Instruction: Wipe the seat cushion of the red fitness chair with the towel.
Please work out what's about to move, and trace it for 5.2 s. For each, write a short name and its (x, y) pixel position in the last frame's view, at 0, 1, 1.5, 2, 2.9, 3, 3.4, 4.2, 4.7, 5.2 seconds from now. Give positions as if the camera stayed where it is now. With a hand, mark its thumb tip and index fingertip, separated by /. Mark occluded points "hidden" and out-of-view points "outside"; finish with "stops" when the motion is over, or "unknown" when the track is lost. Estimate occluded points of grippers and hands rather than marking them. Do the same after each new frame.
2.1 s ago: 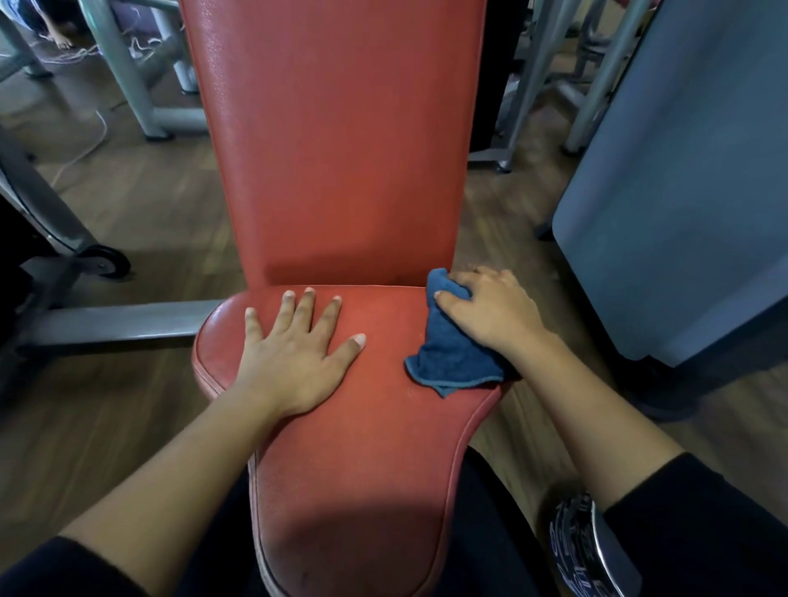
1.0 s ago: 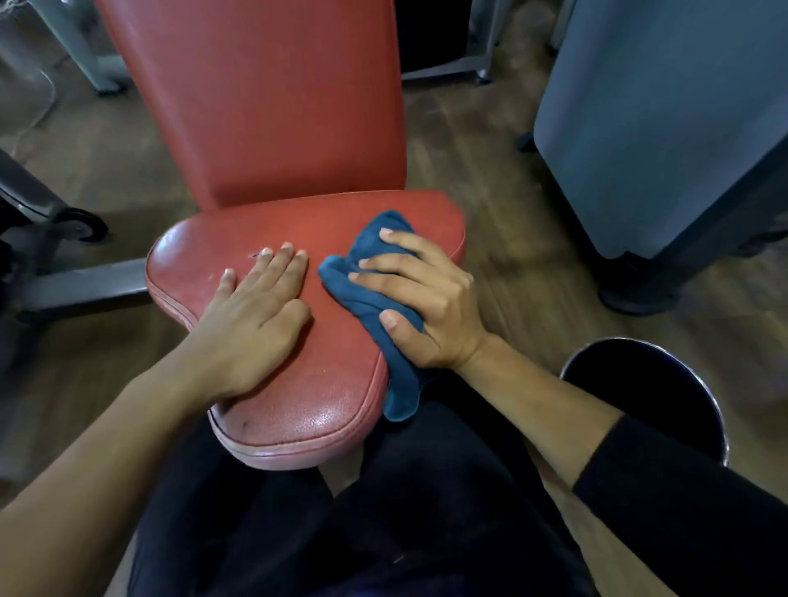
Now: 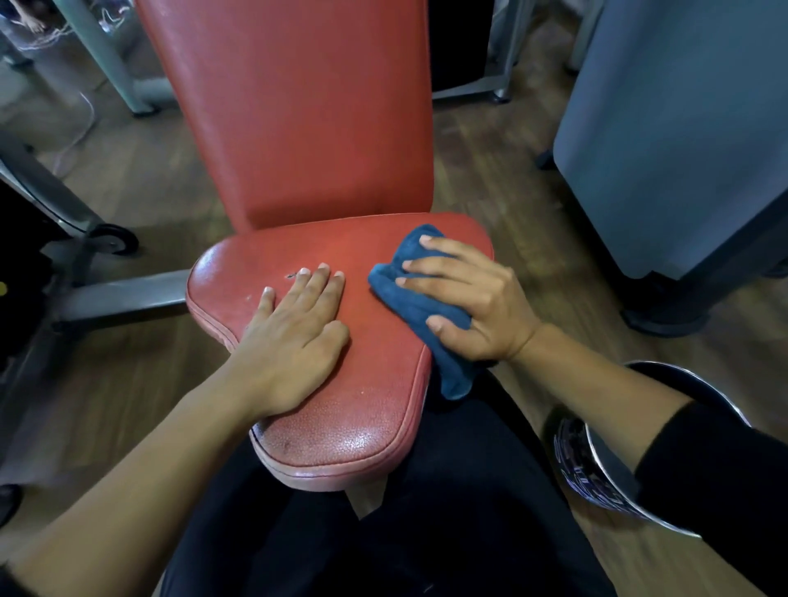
blue towel: (427, 304) (378, 289) (398, 294) (349, 367) (300, 288) (296, 310) (280, 285) (266, 266) (265, 254) (281, 265)
left hand: (342, 319)/(344, 263) (278, 269)/(267, 246) (415, 228)/(406, 200) (378, 307)/(367, 259) (321, 254)/(324, 238) (335, 270)/(331, 254) (298, 247)/(299, 225) (296, 218)/(284, 215) (312, 231)/(298, 215) (325, 243)/(299, 201)
right hand: (421, 300)/(406, 271) (336, 248)/(340, 218) (441, 233)/(438, 207) (426, 237)/(429, 206) (378, 248)/(383, 213) stops

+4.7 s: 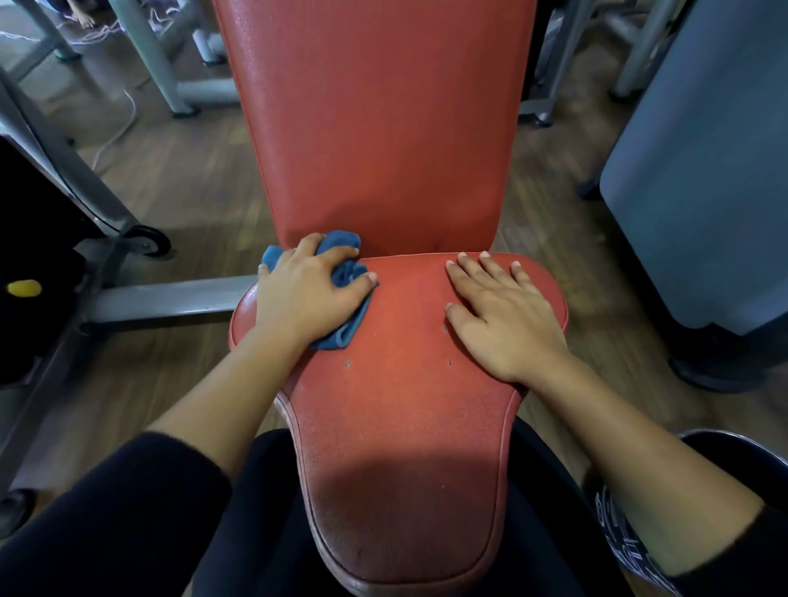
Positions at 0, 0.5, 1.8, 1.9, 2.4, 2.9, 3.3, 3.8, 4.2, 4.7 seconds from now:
blue towel: (320, 291) (341, 309) (353, 296) (355, 296) (447, 302) (389, 322) (308, 325) (380, 363) (372, 300) (352, 334)
left hand: (375, 271)/(357, 249) (393, 290)/(363, 238) (388, 277)/(383, 242) (390, 276)/(385, 240) (488, 288)/(485, 247) (416, 313)/(428, 266) (344, 310)/(343, 273) (409, 353)/(426, 291) (409, 284)/(407, 239) (383, 324)/(389, 267)
right hand: (448, 297)/(447, 253) (449, 298)/(450, 253) (476, 295)/(477, 248) (497, 293)/(500, 247) (543, 307)/(544, 260) (534, 302)/(535, 255) stops

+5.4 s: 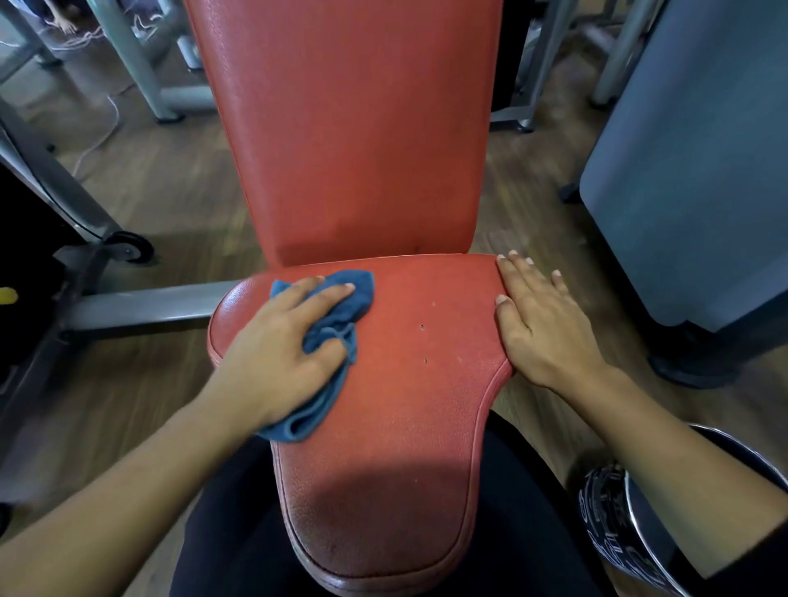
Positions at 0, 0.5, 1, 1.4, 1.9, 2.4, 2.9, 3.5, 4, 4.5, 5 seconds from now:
blue towel: (313, 352) (434, 317) (373, 335) (347, 319) (400, 423) (291, 314) (395, 332) (340, 344) (396, 352) (350, 290) (323, 334)
left hand: (339, 343)/(352, 284) (468, 309)/(472, 256) (395, 325)/(416, 276) (369, 309)/(380, 262) (403, 443)/(464, 399) (311, 299)/(326, 263) (421, 331)/(447, 285) (362, 330)/(380, 281) (422, 365)/(431, 321) (380, 285)/(373, 263) (343, 328)/(351, 294)
right hand: (503, 296)/(503, 252) (501, 296)/(502, 252) (503, 296)/(504, 253) (501, 295)/(502, 251) (502, 296)/(502, 253) (501, 295)/(502, 250) (499, 294)/(503, 249) (502, 294)/(502, 248) (500, 305)/(506, 272) (502, 285)/(508, 257) (497, 294)/(509, 254)

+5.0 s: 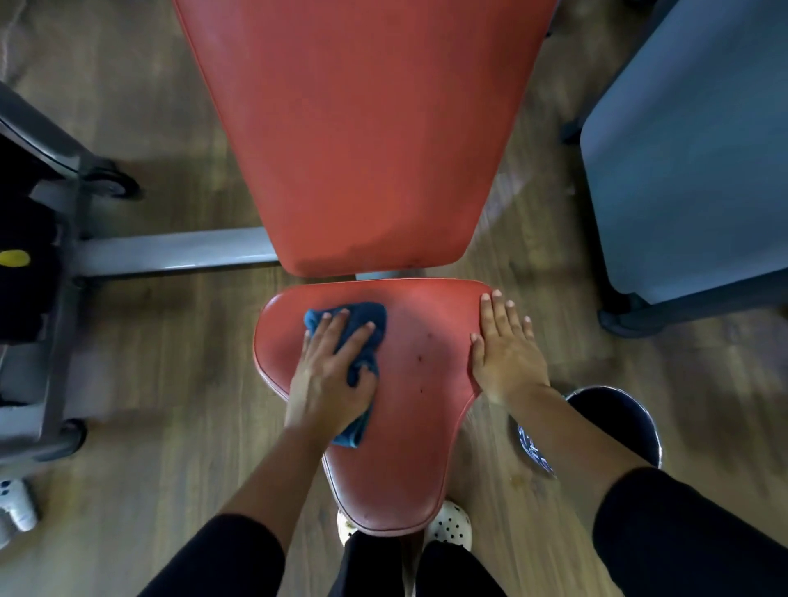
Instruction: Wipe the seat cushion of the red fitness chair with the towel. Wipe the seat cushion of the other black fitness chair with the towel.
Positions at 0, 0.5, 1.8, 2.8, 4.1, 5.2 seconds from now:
blue towel: (347, 367) (407, 358) (388, 357) hidden hidden hidden
left hand: (362, 365)/(366, 328) (436, 366)/(432, 331) (373, 328)/(355, 336) unknown
right hand: (478, 330)/(492, 291) (478, 331)/(491, 291) (399, 334)/(403, 341) unknown

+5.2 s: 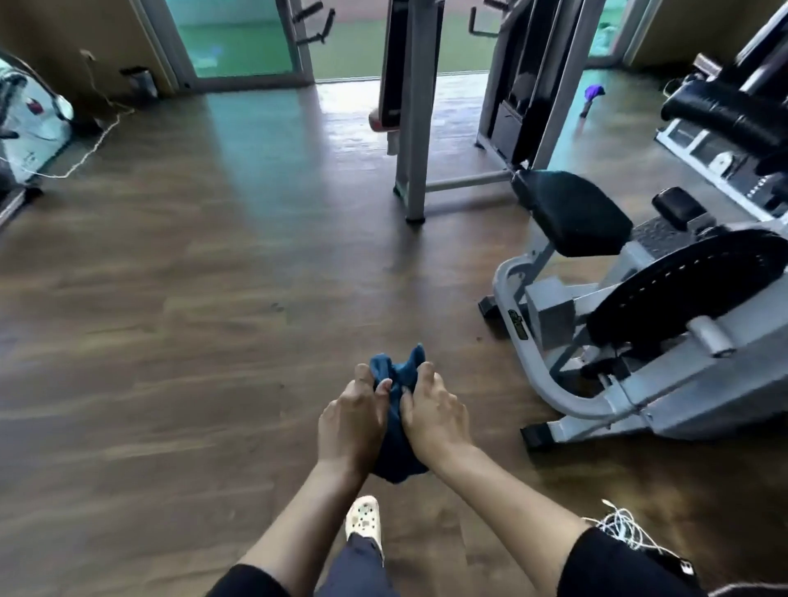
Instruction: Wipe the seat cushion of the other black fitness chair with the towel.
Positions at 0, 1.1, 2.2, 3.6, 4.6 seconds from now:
blue towel: (398, 414) (494, 167) (573, 186) (584, 195) (583, 187)
left hand: (386, 379)/(371, 383) (495, 149)/(484, 154) (584, 176)/(575, 176) (594, 202)/(602, 203) (598, 191)/(601, 191)
right hand: (402, 384)/(419, 370) (502, 160)/(511, 164) (587, 185)/(591, 193) (610, 218)/(628, 224) (610, 219)/(628, 224)

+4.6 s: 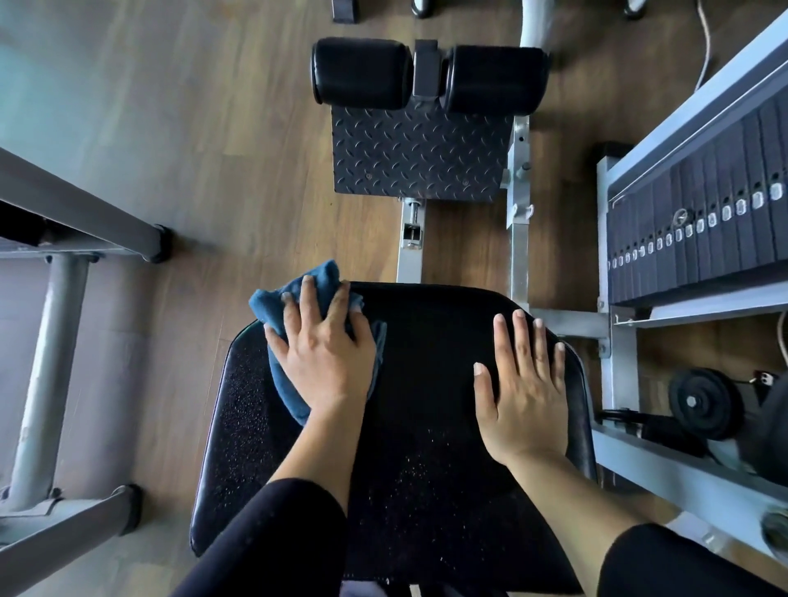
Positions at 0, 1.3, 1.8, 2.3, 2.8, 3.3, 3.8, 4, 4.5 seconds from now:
blue towel: (318, 340) (317, 319) (333, 326) (275, 359) (271, 380) (269, 389) (275, 387) (269, 362) (276, 350)
left hand: (352, 311)/(341, 290) (343, 290)/(338, 272) (366, 302)/(356, 268) (308, 335)/(297, 299) (310, 367)/(314, 337) (334, 374)/(320, 338) (325, 367)/(324, 335) (316, 337)/(315, 308) (320, 324)/(318, 299)

